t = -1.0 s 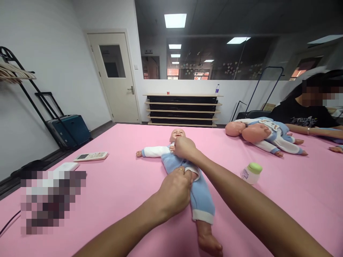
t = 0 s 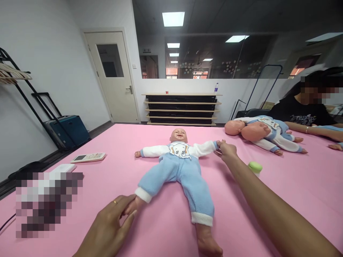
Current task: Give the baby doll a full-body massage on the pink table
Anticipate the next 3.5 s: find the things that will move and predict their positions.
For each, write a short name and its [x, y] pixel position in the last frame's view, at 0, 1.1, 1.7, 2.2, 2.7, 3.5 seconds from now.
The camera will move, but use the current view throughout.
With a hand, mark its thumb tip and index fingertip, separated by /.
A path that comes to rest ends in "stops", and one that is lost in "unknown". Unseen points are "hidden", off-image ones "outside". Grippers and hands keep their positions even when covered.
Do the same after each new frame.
left hand: [135, 208]/[139, 200] [144, 221]/[153, 213] [140, 231]/[146, 221] [139, 205]/[141, 190] [140, 159]/[140, 157] [144, 144]/[143, 142]
right hand: [216, 142]/[218, 142] [210, 133]/[213, 134] [215, 150]/[219, 150] [214, 159]/[218, 159] [201, 236]/[217, 249] [230, 218]/[229, 211]

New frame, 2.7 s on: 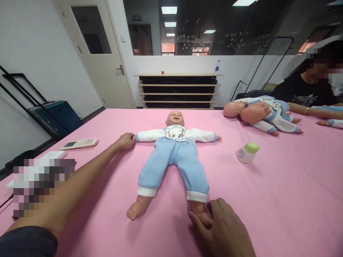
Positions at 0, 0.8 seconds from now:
left hand: [136, 143]/[136, 142] [139, 129]/[137, 126]
right hand: [196, 212]/[211, 222] [226, 196]/[225, 190]

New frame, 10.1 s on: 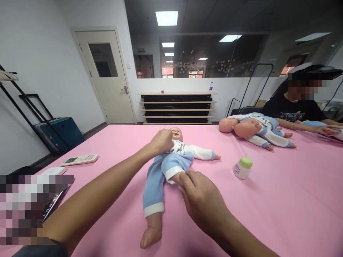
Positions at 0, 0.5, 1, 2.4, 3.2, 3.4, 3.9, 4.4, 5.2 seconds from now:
small white bottle with green cap: [242, 168] [242, 168] [242, 168] [242, 168] [242, 168] [242, 168] [242, 167] [234, 150] hidden

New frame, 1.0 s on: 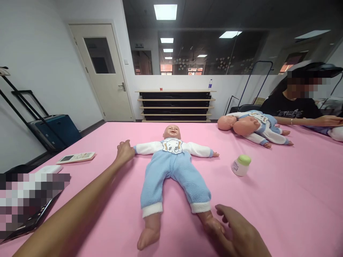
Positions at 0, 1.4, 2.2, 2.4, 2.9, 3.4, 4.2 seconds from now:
small white bottle with green cap: [241, 165] [241, 165] [241, 165] [241, 165] [241, 164] [232, 147] hidden
right hand: [213, 220]/[216, 215] [200, 209]/[196, 189] [192, 149]/[197, 143] [192, 153]/[197, 144] [234, 163]/[261, 159] [229, 151]/[235, 150] unknown

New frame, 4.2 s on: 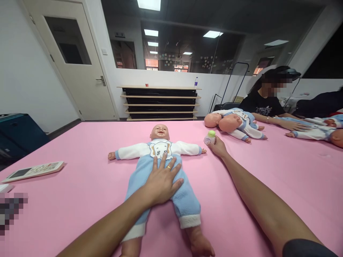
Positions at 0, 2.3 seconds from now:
left hand: [184, 180]/[183, 166] [127, 173]/[124, 165]

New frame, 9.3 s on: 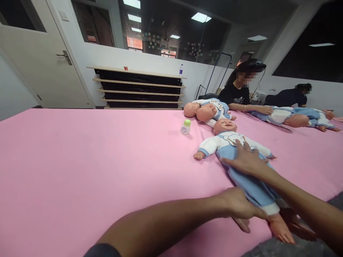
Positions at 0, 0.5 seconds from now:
left hand: [270, 221]/[258, 218] [129, 175]/[134, 170]

